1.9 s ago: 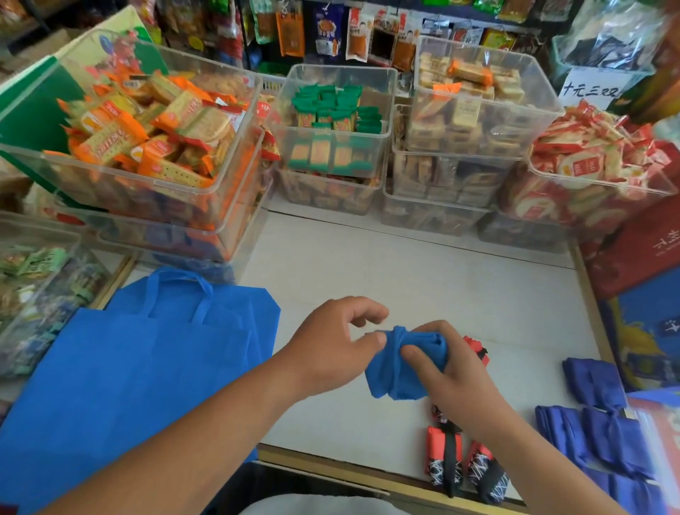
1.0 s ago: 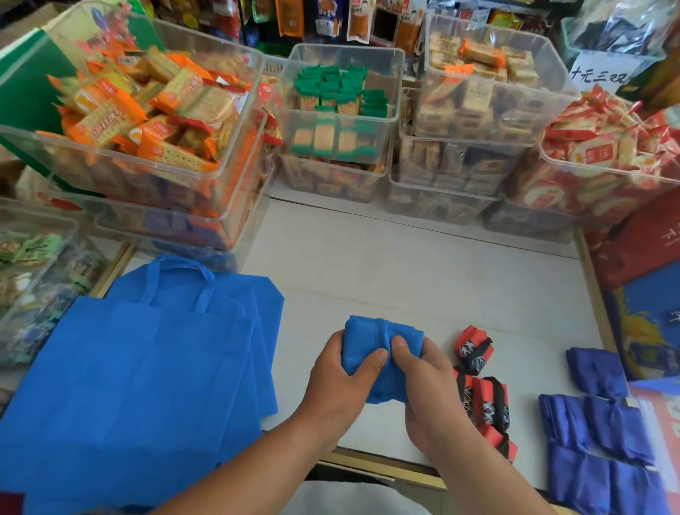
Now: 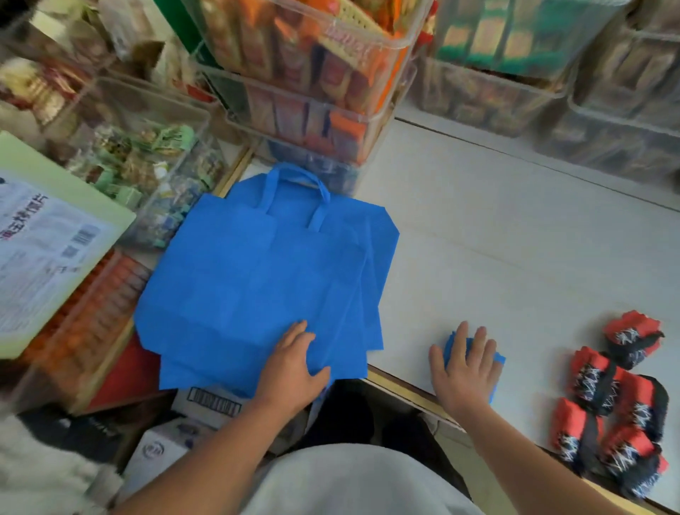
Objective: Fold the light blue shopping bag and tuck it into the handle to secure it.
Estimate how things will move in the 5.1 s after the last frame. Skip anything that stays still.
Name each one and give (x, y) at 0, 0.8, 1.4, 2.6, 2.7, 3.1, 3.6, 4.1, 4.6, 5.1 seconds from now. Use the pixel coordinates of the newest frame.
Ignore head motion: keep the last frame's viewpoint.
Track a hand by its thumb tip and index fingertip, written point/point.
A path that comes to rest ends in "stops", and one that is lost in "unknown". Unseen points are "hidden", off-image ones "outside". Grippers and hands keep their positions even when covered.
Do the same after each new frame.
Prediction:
light blue shopping bag: (255, 292) (420, 435) outside (573, 184) (565, 185) (561, 166) (561, 163) (568, 173) (574, 156) (565, 135)
left hand: (328, 367)/(314, 341) (467, 371)/(455, 380) (508, 296)/(480, 300) (470, 253)/(465, 232) (460, 259)/(461, 236) (449, 281)/(465, 253) (446, 252)/(436, 262) (432, 227)/(437, 212) (466, 242)/(466, 206) (445, 260)/(467, 206)
right hand: (438, 348)/(466, 326) (481, 256)/(496, 248) (600, 280)/(620, 255) (568, 266)/(573, 267) (567, 264)/(580, 256) (497, 272)/(511, 251) (504, 290)/(509, 264) (558, 257)/(564, 265) (554, 255)/(558, 256) (508, 244)/(519, 239)

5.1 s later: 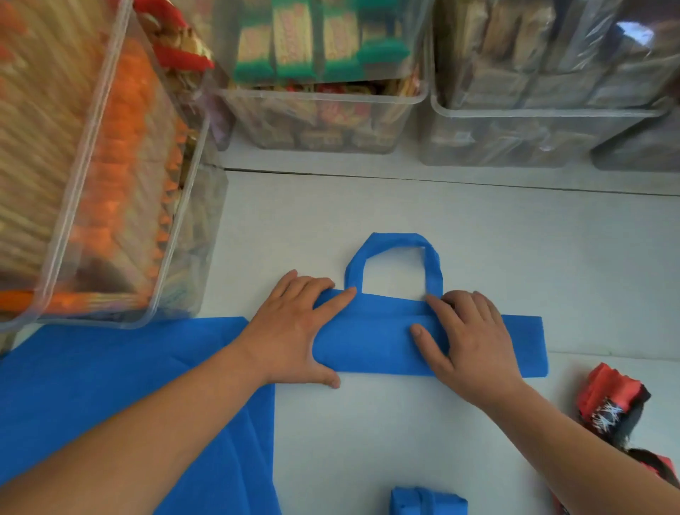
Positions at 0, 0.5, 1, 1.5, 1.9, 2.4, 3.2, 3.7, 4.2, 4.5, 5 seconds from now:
light blue shopping bag: (390, 336) (390, 347) (382, 368) (371, 379) (383, 375) (389, 371) (375, 309) (368, 324) (364, 280) (364, 282) (361, 273)
left hand: (342, 381)/(352, 285) (353, 360)/(337, 309) (296, 368)/(280, 334) (293, 361)/(269, 372) (326, 394)/(329, 349) (328, 393)/(330, 347) (334, 430)/(336, 387) (361, 358)/(338, 316) (348, 294)/(332, 311) (350, 288)/(331, 289) (368, 328)/(364, 283)
right hand: (421, 325)/(435, 301) (420, 336)/(430, 312) (418, 351)/(407, 321) (380, 351)/(383, 334) (423, 346)/(431, 305) (455, 346)/(478, 305) (362, 372)/(369, 326) (367, 378)/(361, 369) (385, 268)/(400, 289) (348, 237)/(344, 204) (345, 225)/(350, 216)

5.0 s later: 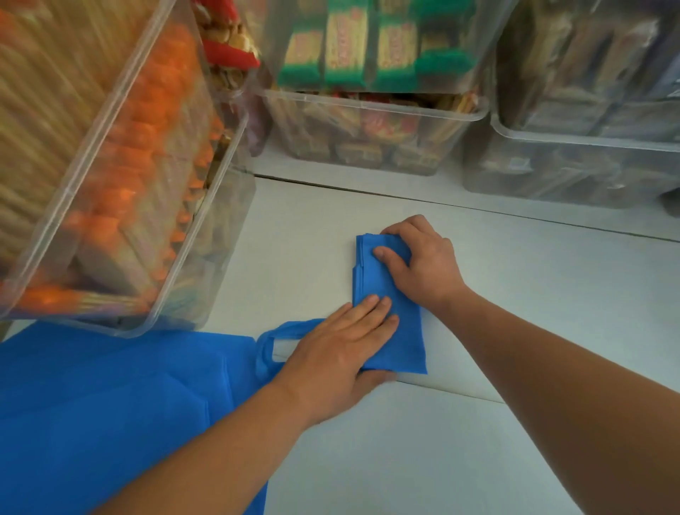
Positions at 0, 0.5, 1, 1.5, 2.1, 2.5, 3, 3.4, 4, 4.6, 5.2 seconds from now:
light blue shopping bag: (389, 303) (384, 306) (371, 302) (381, 336) (331, 454) (331, 458) (312, 474) (321, 450) (316, 448) (311, 451) (298, 469)
left hand: (392, 368)/(392, 314) (379, 277)/(358, 284) (364, 310)/(360, 261) (374, 336)/(363, 288) (327, 424)/(327, 407) outside (208, 457)/(182, 491) (222, 440)/(188, 459) (201, 494)/(207, 475) (194, 482)/(187, 470) (228, 434)/(202, 456)
right hand: (377, 247)/(382, 237) (403, 245)/(380, 265) (376, 266)/(385, 258) (386, 290)/(393, 283) (338, 446)/(339, 396) (321, 442)/(338, 393) (302, 466)/(330, 385) (279, 458)/(323, 397) (284, 451)/(322, 399) (284, 454)/(322, 399) (277, 465)/(317, 403)

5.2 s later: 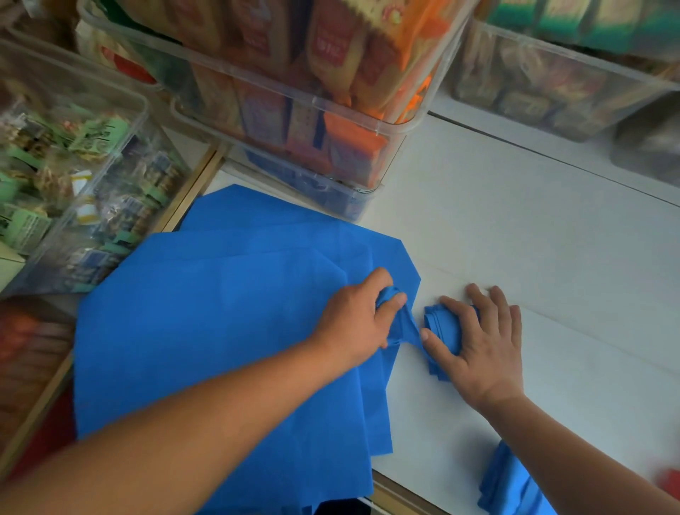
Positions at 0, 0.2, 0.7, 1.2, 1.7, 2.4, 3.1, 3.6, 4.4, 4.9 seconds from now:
light blue shopping bag: (447, 334) (445, 335) (447, 339) (473, 344) outside hidden hidden hidden hidden hidden
left hand: (403, 294)/(384, 303) (380, 308)/(372, 324) (394, 302)/(380, 315) (422, 316)/(407, 331) outside unknown
right hand: (427, 329)/(445, 304) (415, 337)/(444, 304) (438, 323)/(437, 305) (466, 327)/(485, 332) outside unknown

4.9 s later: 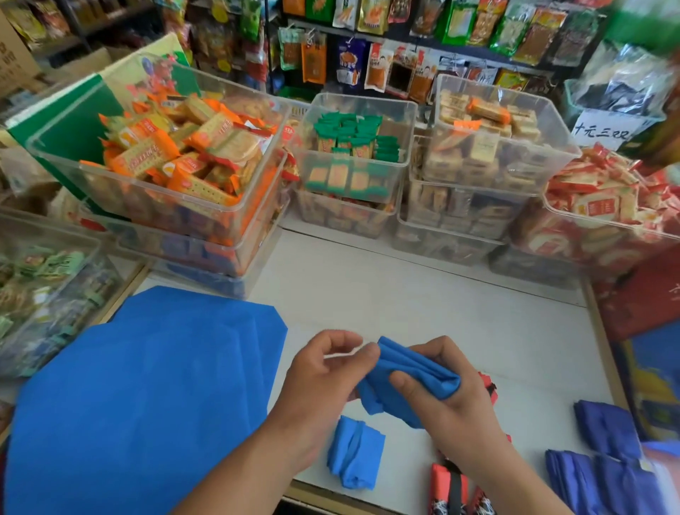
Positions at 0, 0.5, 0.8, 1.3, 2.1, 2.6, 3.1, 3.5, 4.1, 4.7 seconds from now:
light blue shopping bag: (406, 380) (410, 383) (415, 382) (429, 378) (463, 410) (488, 453) (516, 457) (517, 452) (533, 451) (535, 469)
left hand: (378, 346)/(366, 341) (373, 358)/(379, 361) (398, 356)/(391, 345) (407, 360)/(404, 365) (427, 374)/(432, 382) (451, 409)/(459, 423) (478, 425)/(487, 428) (487, 422)/(489, 432) (490, 421)/(495, 433) (511, 457)/(510, 469)
right hand: (390, 370)/(408, 366) (405, 368)/(412, 357) (403, 376)/(410, 363) (414, 375)/(420, 357) (452, 392)/(452, 376) (470, 431)/(472, 420) (498, 444)/(507, 441) (495, 452)/(511, 435) (515, 462)/(520, 438) (517, 475)/(521, 455)

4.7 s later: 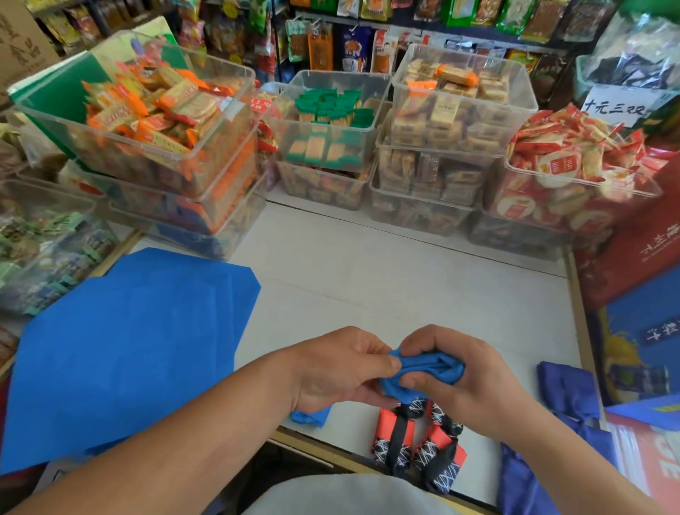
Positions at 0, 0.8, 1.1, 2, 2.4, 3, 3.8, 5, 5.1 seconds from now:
light blue shopping bag: (421, 373) (415, 352) (384, 329) (302, 292) (312, 289) (329, 295) (333, 291) (317, 293) (321, 292)
left hand: (401, 362)/(402, 375) (380, 332)/(383, 337) (364, 303)/(370, 315) (288, 300)/(298, 285) (287, 279)/(297, 260) (303, 276)/(313, 278) (314, 266)/(321, 276) (303, 271)/(301, 263) (305, 283)/(307, 277)
right hand: (405, 378)/(407, 359) (404, 364)/(405, 332) (379, 333)/(372, 308) (294, 286)/(297, 277) (306, 298)/(305, 269) (318, 291)/(318, 272) (322, 289)/(333, 275) (337, 286)/(334, 278) (340, 288)/(337, 282)

